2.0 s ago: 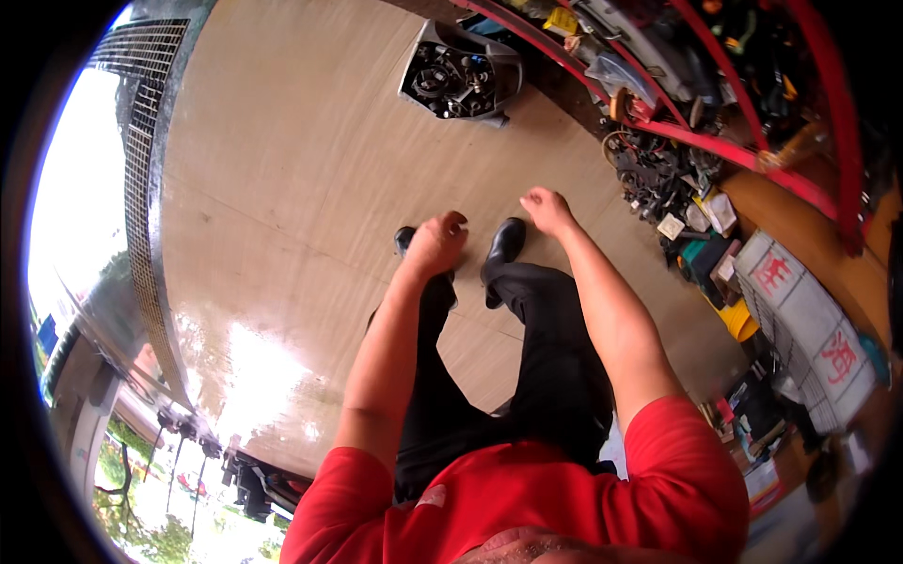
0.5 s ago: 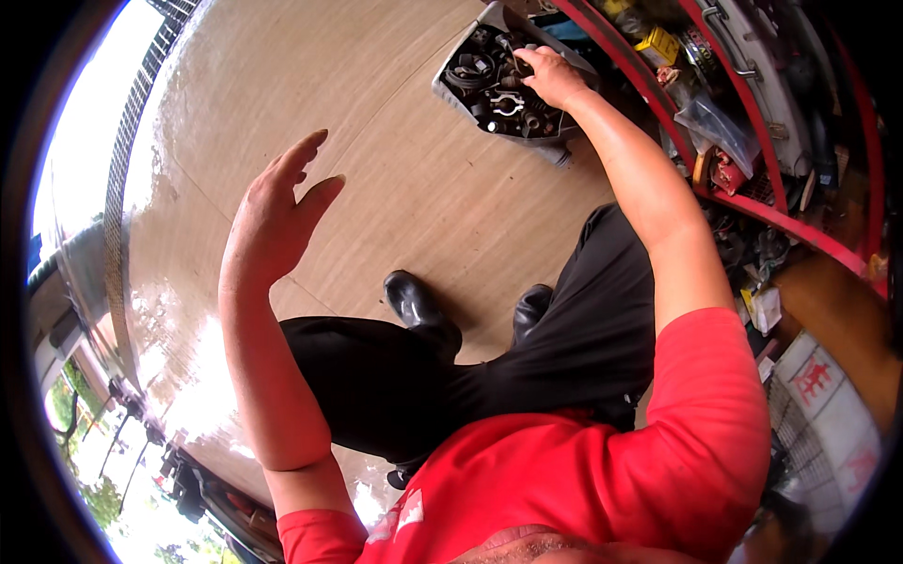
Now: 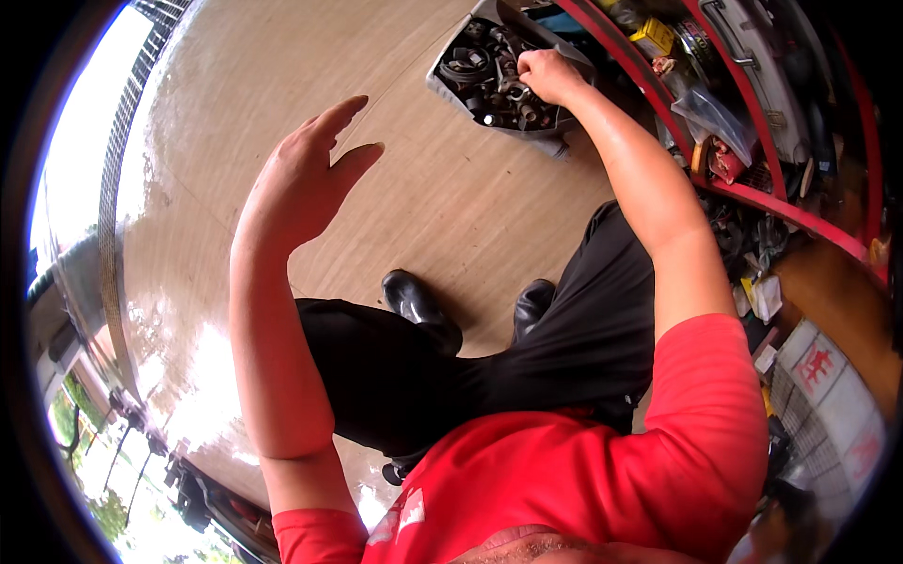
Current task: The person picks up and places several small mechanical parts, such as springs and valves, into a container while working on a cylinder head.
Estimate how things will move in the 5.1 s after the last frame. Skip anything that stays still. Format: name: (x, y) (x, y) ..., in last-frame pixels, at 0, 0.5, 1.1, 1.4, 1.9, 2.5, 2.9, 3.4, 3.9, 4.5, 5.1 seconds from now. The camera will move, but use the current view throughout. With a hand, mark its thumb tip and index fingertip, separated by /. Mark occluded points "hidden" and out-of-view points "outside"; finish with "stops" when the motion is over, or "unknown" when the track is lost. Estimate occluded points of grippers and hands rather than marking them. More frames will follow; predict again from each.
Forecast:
small metal bolt: hidden hidden hidden hidden hidden hidden hidden (525, 87) (493, 57) (494, 51) (499, 44)
silver forked metal bracket: (516, 92) (517, 97) (517, 104) (491, 81) (493, 74) (496, 66) (496, 66) (496, 66) hidden hidden hidden
left hand: (373, 146)/(356, 104) (398, 124)/(385, 85) (430, 107)/(424, 67) (448, 104)/(443, 67) (441, 95)/(436, 58) (463, 91)/(457, 58) (462, 91)/(455, 60) (459, 86)/(460, 59) (479, 47)/(490, 56) (478, 40)/(489, 59) (470, 34)/(487, 50)
right hand: (521, 73)/(522, 71) (490, 91)/(493, 70) (514, 118)/(540, 112) (489, 106)/(516, 110) (535, 62)/(540, 62) (536, 113)/(544, 109) (537, 110)/(541, 103) (527, 93)/(532, 84) (498, 61)/(501, 49) (502, 53)/(499, 44) (518, 36)/(508, 43)

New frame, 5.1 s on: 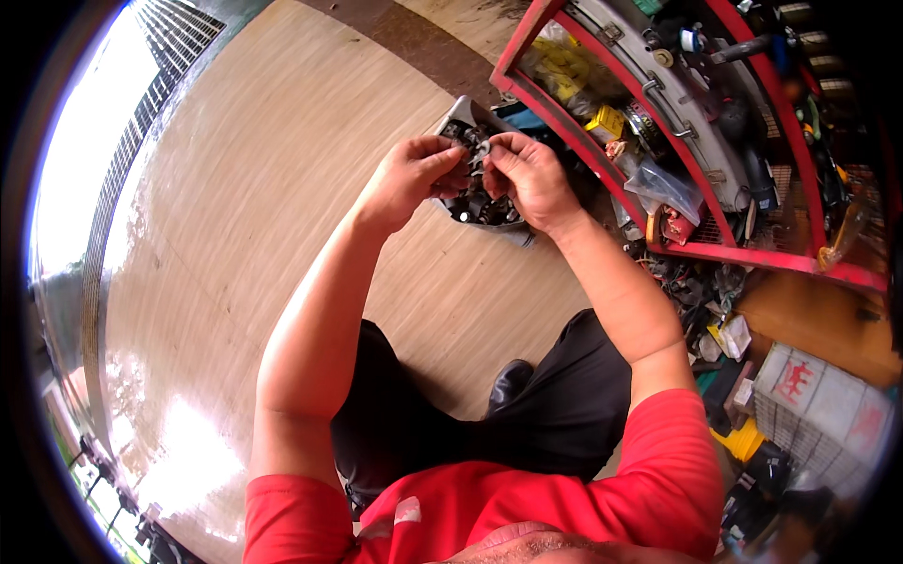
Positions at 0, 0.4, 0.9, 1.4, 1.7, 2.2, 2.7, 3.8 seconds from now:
left hand: (455, 144)/(468, 158) (459, 151)/(470, 162) (463, 146)/(471, 162) (464, 148)/(473, 164) (467, 153)/(476, 169) (469, 154)/(479, 170) (458, 150)/(467, 163) (402, 463)/(422, 474)
right hand: (494, 145)/(486, 151) (483, 153)/(480, 157) (481, 159)/(481, 157) (484, 165)/(485, 159) (487, 167)/(489, 160) (489, 169)/(489, 161) (485, 169)/(484, 153) (427, 473)/(418, 459)

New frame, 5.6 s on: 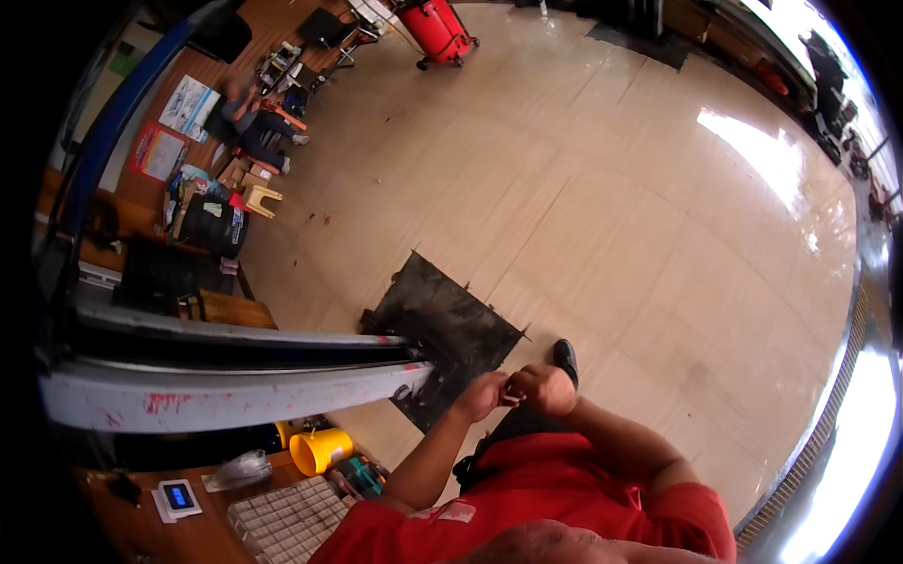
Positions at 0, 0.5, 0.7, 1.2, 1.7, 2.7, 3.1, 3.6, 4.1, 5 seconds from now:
small metal bolt: (509, 388) (478, 187) (444, 145) (402, 75) (403, 0) hidden hidden hidden hidden outside
left hand: (503, 375)/(513, 381) (473, 188)/(481, 196) (440, 147)/(448, 151) (397, 78)/(404, 82) (400, 55)/(401, 61) (349, 57)/(351, 61) (351, 58)/(352, 63) (354, 58)/(355, 63) (354, 60)/(355, 65) (376, 62)/(375, 67)
right hand: (517, 391)/(516, 384) (483, 182)/(481, 182) (448, 137)/(449, 138) (403, 68)/(403, 69) outside/(404, 1) outside outside outside outside outside

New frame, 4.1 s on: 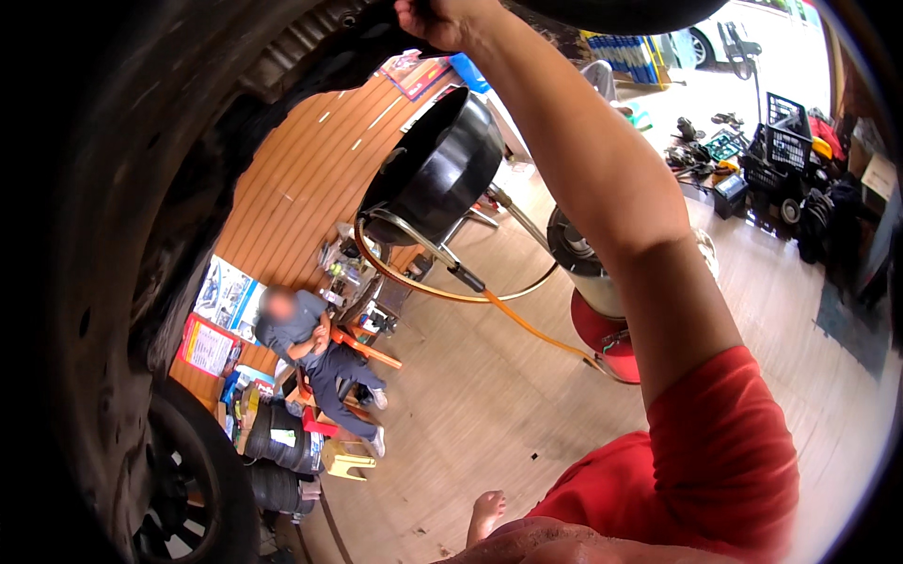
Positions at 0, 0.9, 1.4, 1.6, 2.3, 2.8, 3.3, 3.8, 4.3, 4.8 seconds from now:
small metal bolt: hidden (773, 510) hidden hidden outside hidden hidden hidden hidden hidden
left hand: (502, 489)/(504, 495) (544, 481)/(541, 482) (647, 507)/(642, 506) (677, 518)/(673, 516) unknown
right hand: outside (773, 515)/(770, 511) unknown

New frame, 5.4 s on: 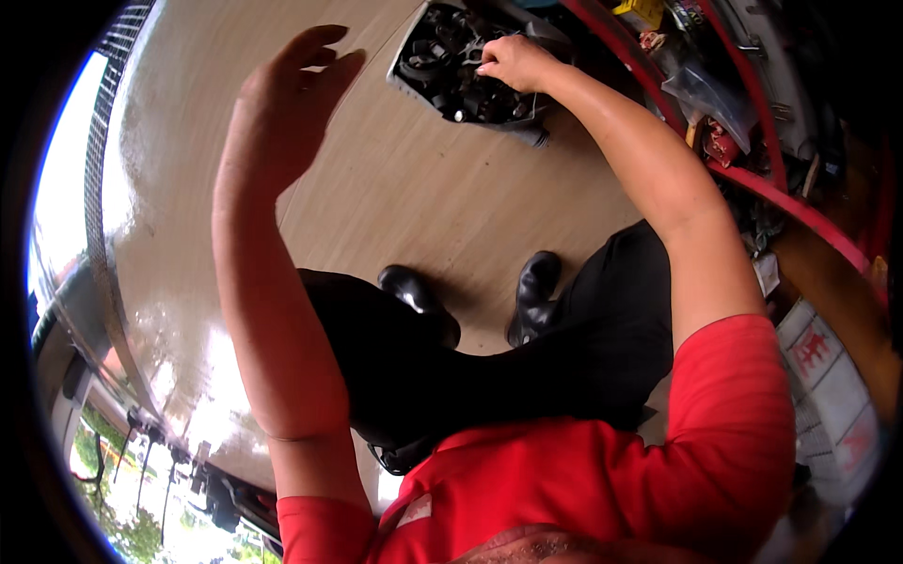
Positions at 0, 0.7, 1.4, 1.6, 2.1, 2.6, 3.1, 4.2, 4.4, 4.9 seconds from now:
left hand: (356, 65)/(339, 38) (377, 59)/(365, 30) (382, 57)/(370, 27) (383, 57)/(371, 27) (390, 59)/(379, 31) (392, 61)/(381, 33) (395, 65)/(386, 35) (390, 70)/(375, 41) stops
right hand: (478, 70)/(487, 65) (531, 88)/(537, 77) (530, 56)/(529, 46) (531, 86)/(527, 71) (525, 117)/(524, 104) (533, 91)/(530, 74) (512, 108)/(508, 101) (502, 53)/(524, 53) (477, 46)/(501, 57) (536, 74)/(541, 73)

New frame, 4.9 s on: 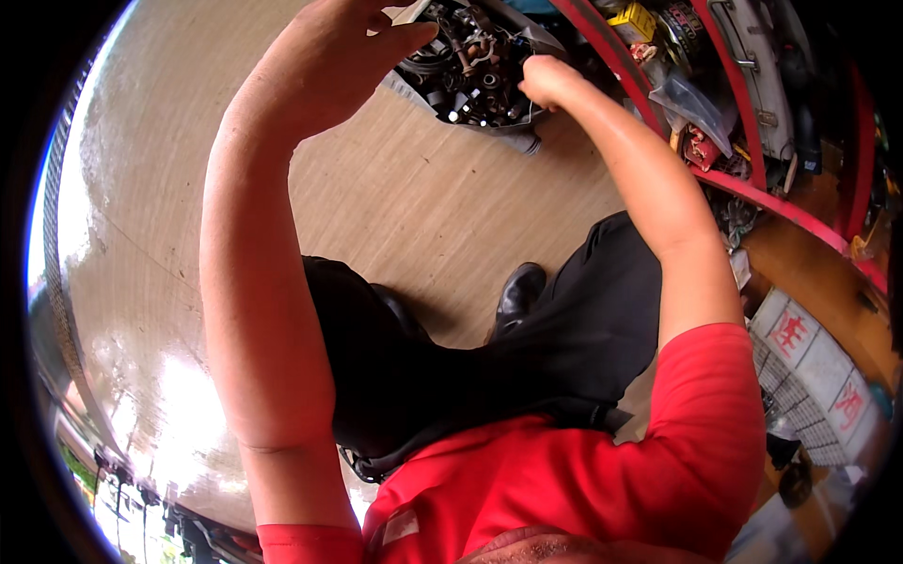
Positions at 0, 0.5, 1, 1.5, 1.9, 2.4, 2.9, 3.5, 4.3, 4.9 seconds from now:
left hand: (419, 33)/(396, 7) (418, 33)/(396, 9) (430, 30)/(403, 3) (434, 26)/outside (422, 27)/(399, 5) (427, 26)/(400, 1) (445, 30)/(422, 6) (440, 31)/(416, 15) (430, 33)/(407, 9) (437, 30)/(412, 11)
right hand: (525, 77)/(528, 78) (489, 42)/(496, 29) (537, 87)/(530, 82) (533, 72)/(527, 64) (524, 79)/(523, 80) (533, 71)/(525, 65) (528, 110)/(526, 109) (507, 50)/(518, 39) (509, 59)/(527, 55) (518, 87)/(523, 84)

